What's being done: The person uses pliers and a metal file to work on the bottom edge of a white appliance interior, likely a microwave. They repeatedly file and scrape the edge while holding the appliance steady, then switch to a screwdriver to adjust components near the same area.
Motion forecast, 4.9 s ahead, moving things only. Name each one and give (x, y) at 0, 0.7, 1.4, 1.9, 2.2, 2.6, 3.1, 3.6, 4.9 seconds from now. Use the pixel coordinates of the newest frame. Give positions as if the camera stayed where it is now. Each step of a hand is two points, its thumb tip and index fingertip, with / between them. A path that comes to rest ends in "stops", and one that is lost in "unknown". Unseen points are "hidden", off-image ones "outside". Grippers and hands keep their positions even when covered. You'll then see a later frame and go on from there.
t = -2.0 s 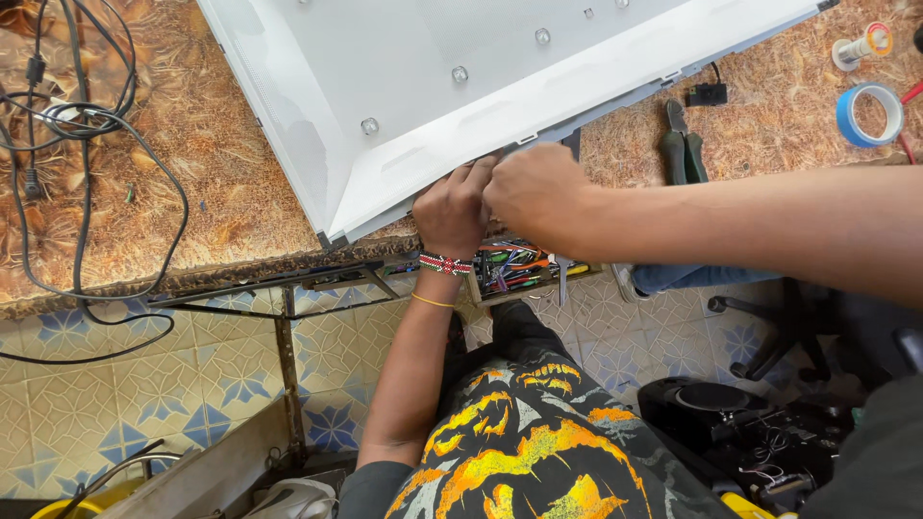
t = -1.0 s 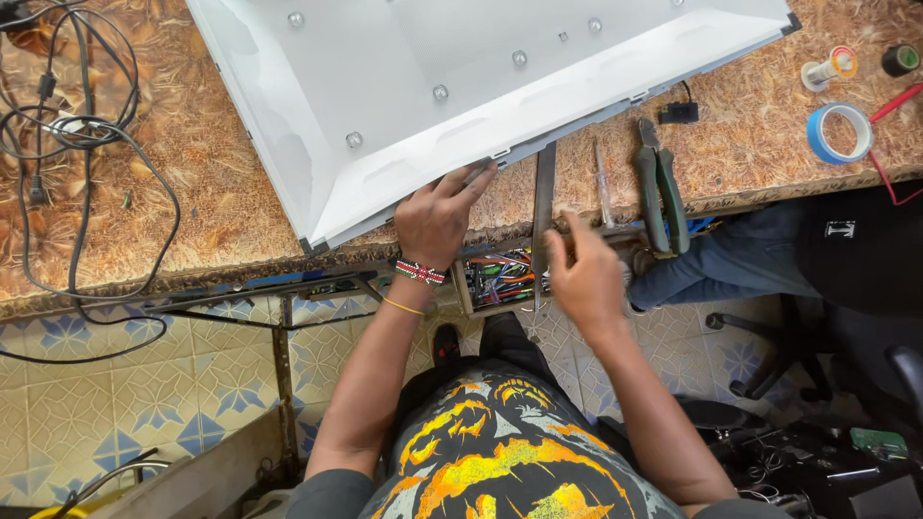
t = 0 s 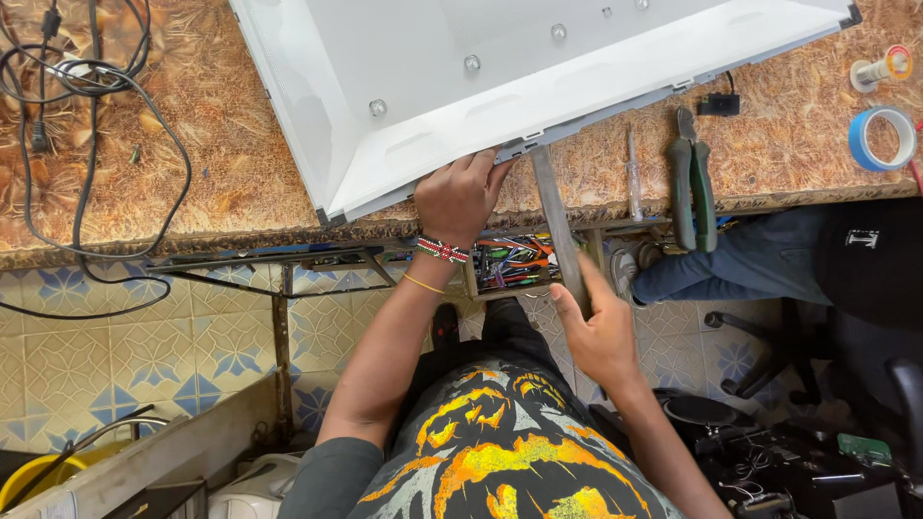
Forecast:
flat metal file: (560, 235) (543, 214) (538, 213) (535, 207) (535, 213) (534, 187) (530, 210) (529, 169) (537, 212)
right hand: (556, 283)/(574, 247) (541, 242)/(534, 202) (532, 255)/(535, 210) (524, 244)/(524, 195) (520, 248)/(521, 202) (524, 228)/(522, 182) (515, 249)/(518, 202) (524, 221)/(529, 175) (528, 256)/(537, 217)

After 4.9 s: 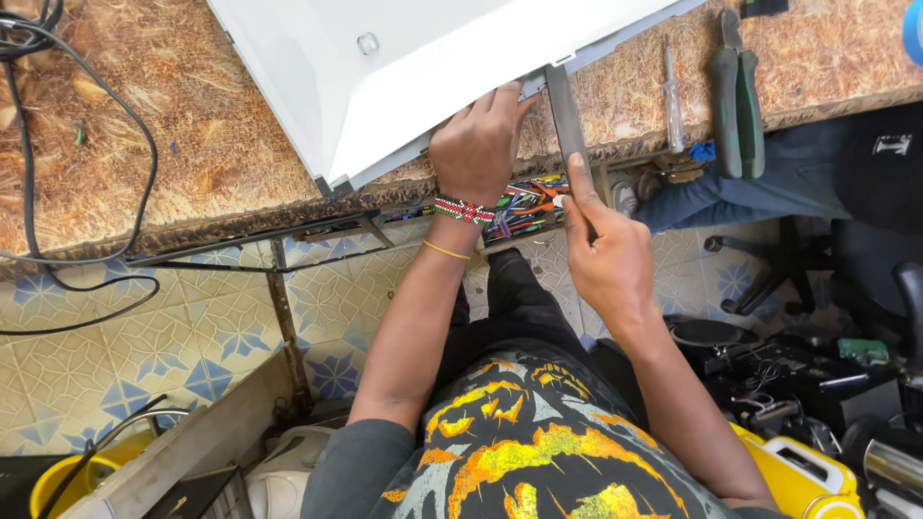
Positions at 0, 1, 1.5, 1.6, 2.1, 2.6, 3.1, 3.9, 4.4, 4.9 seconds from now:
flat metal file: (574, 153) (557, 131) (561, 145) (552, 157) (586, 148) (564, 120) (636, 192) (617, 153) (598, 143) (590, 150)
left hand: (538, 97)/(515, 83) (536, 95)/(517, 76) (536, 98)/(515, 85) (528, 97)/(512, 81) (537, 96)/(514, 86) (541, 95)/(520, 70) (551, 102)/(515, 86) (546, 72)/(517, 89) (540, 90)/(556, 77) (532, 97)/(547, 84)
right hand: (567, 205)/(574, 158) (545, 179)/(545, 130) (553, 197)/(552, 144) (551, 213)/(549, 162) (577, 190)/(583, 141) (558, 173)/(565, 119) (631, 252)/(643, 205) (618, 173)/(645, 91) (597, 138)/(611, 75) (673, 99)/(710, 32)

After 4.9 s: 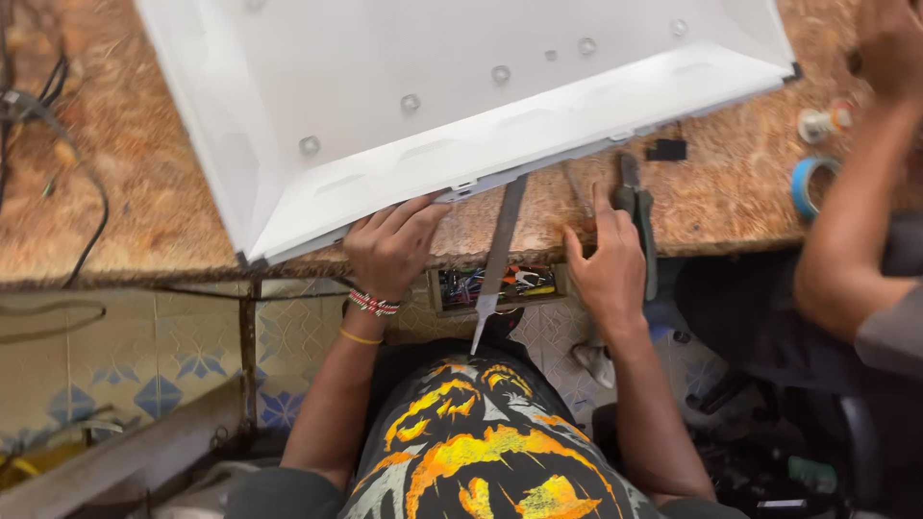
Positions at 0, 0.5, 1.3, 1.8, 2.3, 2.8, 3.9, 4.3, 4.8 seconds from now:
clear-handled tester screwdriver: (580, 199) (587, 198) (457, 200) (454, 191) (452, 182) (448, 146) (456, 153) (466, 173) (460, 230)
left hand: (435, 213)/(449, 205) (431, 213)/(441, 208) (438, 212)/(427, 200) stops
right hand: (571, 228)/(600, 181) (586, 204)/(586, 189) (479, 212)/(474, 209) (476, 195)/(475, 197) (423, 173)/(447, 159) (432, 142)/(439, 158) (452, 140)/(451, 154) (466, 158)/(464, 172) (451, 238)/(450, 219)

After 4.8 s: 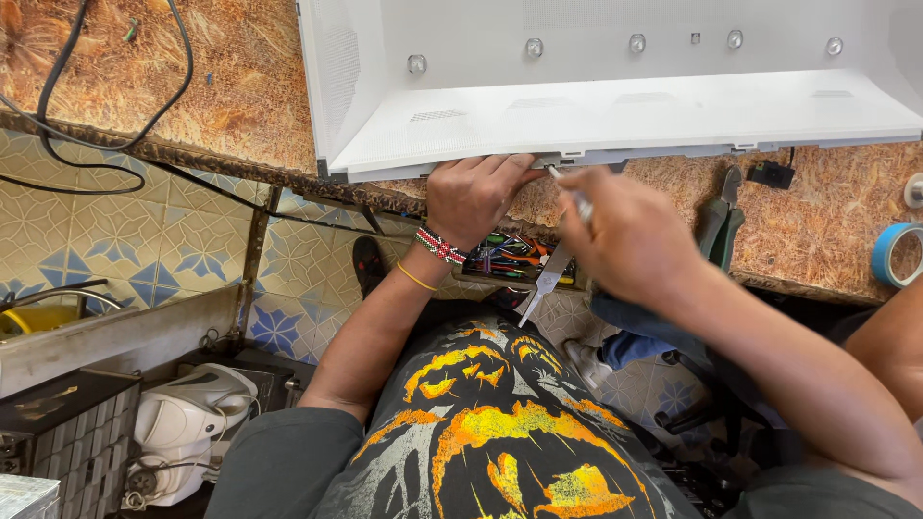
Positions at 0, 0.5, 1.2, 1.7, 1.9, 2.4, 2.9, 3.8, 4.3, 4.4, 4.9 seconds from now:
clear-handled tester screwdriver: (575, 198) (592, 118) (588, 180) (617, 150) (618, 149) (625, 139) (626, 130) (578, 174) (602, 124) (596, 132) (598, 132)
right hand: (562, 203)/(564, 183) (591, 88)/(588, 128) (585, 170)/(583, 176) (624, 126)/(614, 147) (627, 127)/(615, 149) (647, 119)/(617, 137) (641, 105)/(612, 125) (565, 175)/(576, 171) (600, 90)/(591, 127) (594, 103)/(587, 134) (596, 106)/(589, 132)

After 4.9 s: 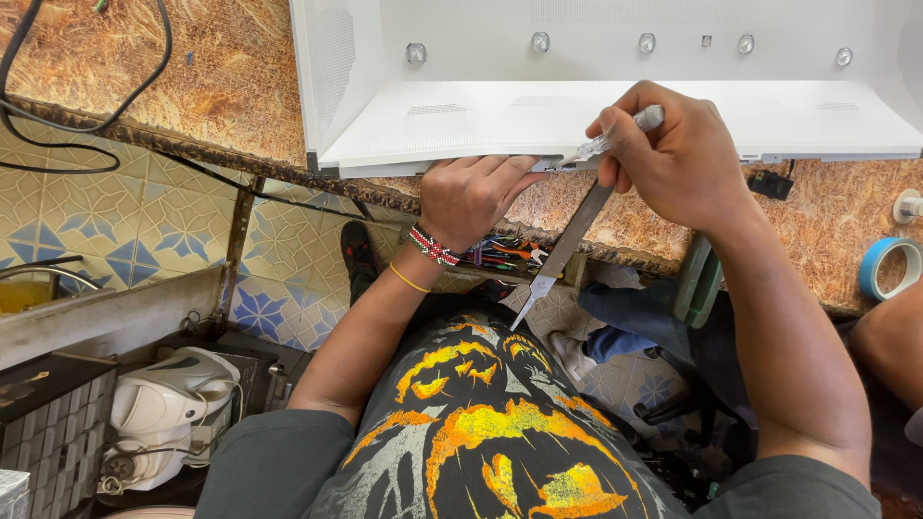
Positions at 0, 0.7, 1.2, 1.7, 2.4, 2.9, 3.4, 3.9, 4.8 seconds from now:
flat metal file: (565, 247) (565, 247) (565, 247) (565, 247) (565, 247) (565, 247) (565, 247) (565, 247) (602, 264)
clear-handled tester screwdriver: (606, 141) (601, 146) (577, 199) (598, 159) (627, 210) (664, 262) (664, 196) (648, 204) (648, 204)
left hand: (544, 172)/(529, 161) (540, 174)/(528, 161) (537, 174)/(529, 163) (539, 174)/(530, 162) (540, 176)/(529, 162) (518, 179)/(560, 170) (542, 174)/(562, 165) (547, 176)/(534, 122) (545, 171)/(528, 121)
right hand: (605, 115)/(596, 141) (606, 125)/(596, 150) (572, 190)/(580, 192) (605, 143)/(598, 168) (641, 199)/(622, 198) (665, 272)/(668, 253) (634, 225)/(653, 193) (571, 261)/(597, 232) (586, 335)/(585, 278)

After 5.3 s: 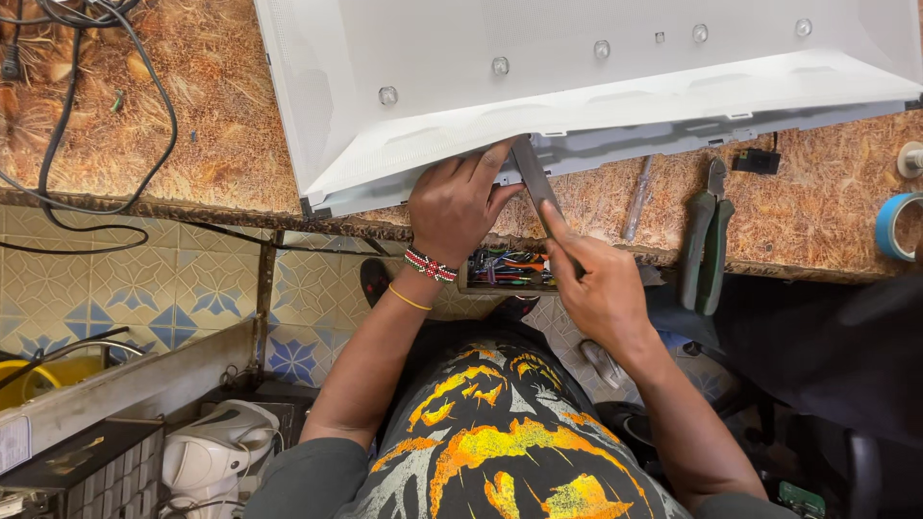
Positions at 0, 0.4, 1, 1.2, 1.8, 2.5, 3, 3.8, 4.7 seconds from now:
flat metal file: (549, 216) (568, 234) (558, 227) (564, 230) (561, 233) (562, 220) (543, 199) (554, 210) (564, 234)
left hand: (523, 182)/(506, 133) (523, 187)/(508, 145) (515, 184)/(510, 146) (517, 187)/(509, 148) (517, 186)/(510, 156) (521, 175)/(510, 123) stops
right hand: (553, 242)/(541, 205) (571, 286)/(564, 250) (564, 264)/(550, 233) (574, 277)/(564, 243) (564, 269)/(550, 239) (573, 264)/(559, 236) (551, 244)/(540, 214) (563, 255)/(551, 225) (572, 280)/(570, 245)

